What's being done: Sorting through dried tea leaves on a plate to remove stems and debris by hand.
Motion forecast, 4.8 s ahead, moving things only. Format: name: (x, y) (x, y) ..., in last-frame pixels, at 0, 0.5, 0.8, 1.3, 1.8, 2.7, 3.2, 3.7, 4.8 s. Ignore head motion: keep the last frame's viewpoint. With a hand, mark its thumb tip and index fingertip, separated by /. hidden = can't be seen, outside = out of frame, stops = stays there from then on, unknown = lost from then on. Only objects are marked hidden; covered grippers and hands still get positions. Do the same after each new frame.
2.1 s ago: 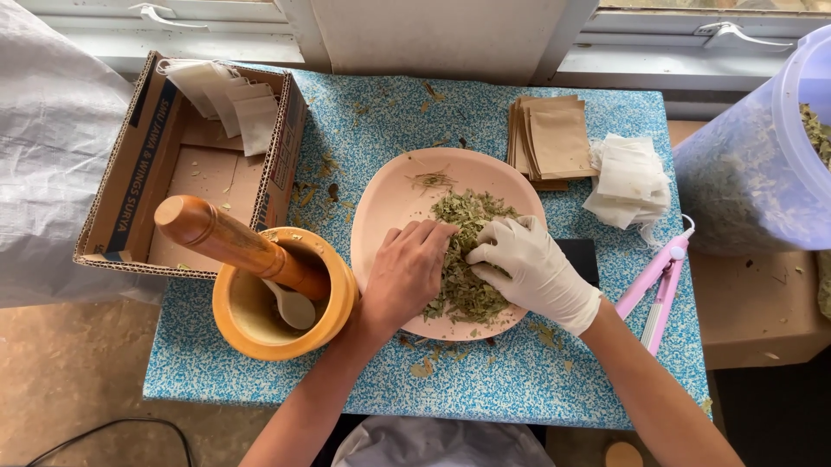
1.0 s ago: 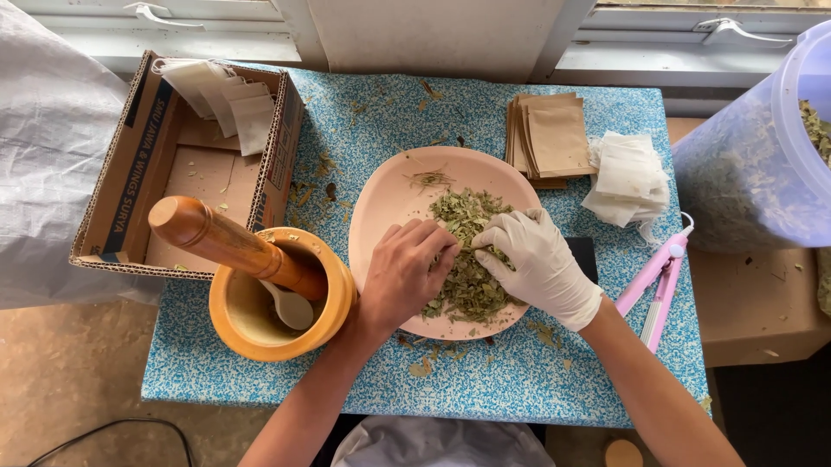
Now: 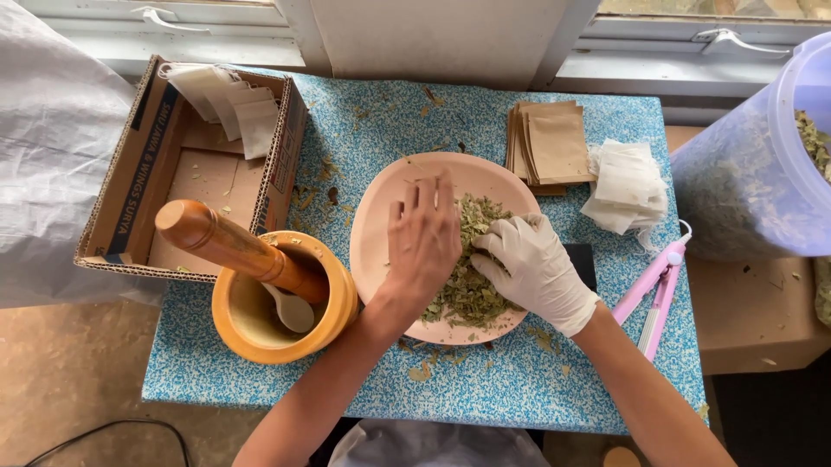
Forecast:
left hand: (452, 208)/(443, 170) (457, 262)/(459, 254) (443, 254)/(456, 253) (448, 260)/(462, 252) (438, 256)/(458, 257) (459, 248)/(452, 250) (466, 255)/(465, 246) (471, 254)/(464, 253) (439, 199)/(439, 201)
right hand: (466, 257)/(478, 246) (468, 262)/(477, 257) (483, 246)/(476, 243) (487, 245)/(475, 243) (478, 256)/(480, 252) (480, 241)/(479, 235) (478, 240)/(476, 240) (477, 243)/(474, 242) (481, 242)/(472, 219)

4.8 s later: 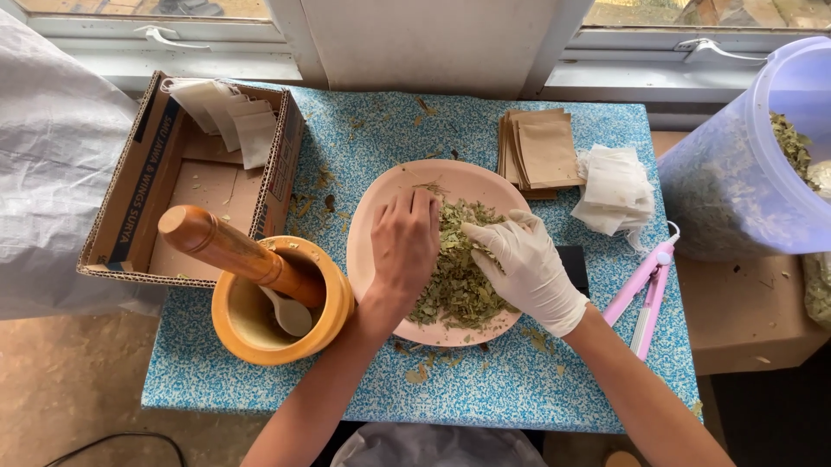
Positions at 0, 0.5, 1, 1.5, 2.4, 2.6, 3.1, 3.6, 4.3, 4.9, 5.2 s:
pile of dried green tea leaves: (461, 266) (454, 266) (465, 265) (469, 247) (460, 262) (460, 265) (461, 263) (454, 266) (455, 268) (465, 267) (464, 266)
left hand: (433, 204)/(432, 207) (422, 183)/(422, 183) (454, 276)/(455, 251) (415, 228)/(432, 195) (427, 233)/(442, 216) (445, 245)/(449, 236) (453, 257)/(451, 255) (441, 238)/(436, 241) (416, 189)/(416, 179) (454, 269)/(456, 250) (447, 269)/(440, 267)
right hand: (474, 246)/(464, 223) (460, 257)/(463, 243) (473, 255)/(467, 247) (428, 301)/(418, 277) (464, 260)/(448, 245) (462, 261)/(453, 240) (463, 259)/(463, 221) (450, 255)/(460, 222) (464, 258)/(459, 219) (474, 263)/(462, 242) (483, 245)/(467, 227)

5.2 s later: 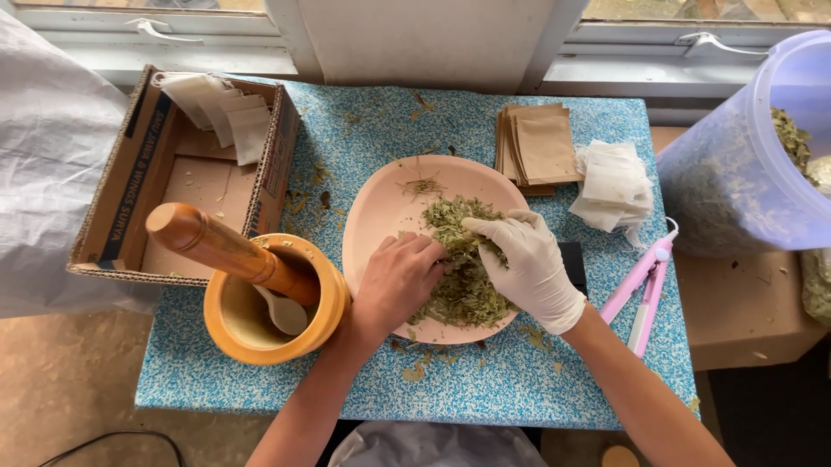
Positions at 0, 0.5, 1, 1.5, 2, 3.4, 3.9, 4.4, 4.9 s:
left hand: (444, 267)/(437, 265) (457, 271)/(432, 266) (443, 279)/(438, 268) (446, 276)/(449, 245) (434, 268)/(449, 259) (451, 262)/(447, 263) (445, 254)/(440, 261) stops
right hand: (480, 242)/(464, 224) (460, 284)/(467, 243) (463, 254)/(462, 228) (472, 287)/(478, 253) (485, 254)/(471, 237) (473, 248)/(464, 238) (468, 262)/(477, 255) stops

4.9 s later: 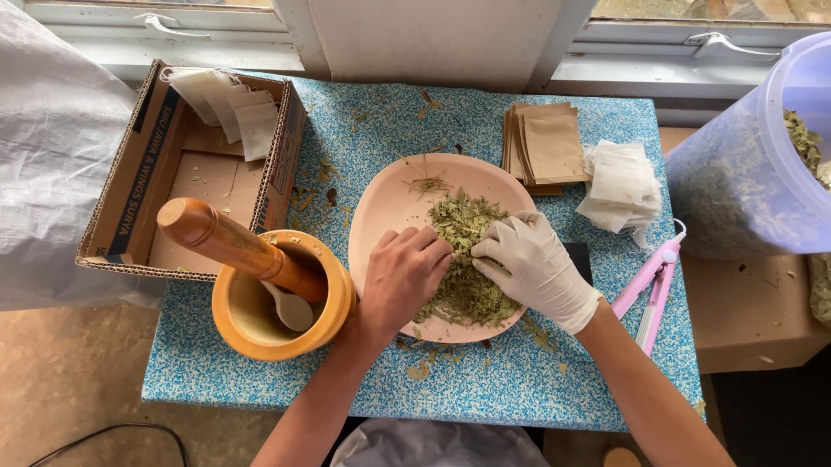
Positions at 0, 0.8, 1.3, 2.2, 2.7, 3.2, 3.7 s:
left hand: (452, 254)/(446, 260) (454, 254)/(450, 259) (459, 259)/(459, 264) (426, 187)/(422, 175) (455, 262)/(453, 251) (454, 254)/(441, 259) (429, 227)/(419, 249)
right hand: (474, 258)/(482, 257) (483, 241)/(485, 242) (474, 251)/(475, 253) (474, 243)/(480, 235) (476, 258)/(468, 247) (457, 295)/(473, 271) (458, 273)/(444, 263)

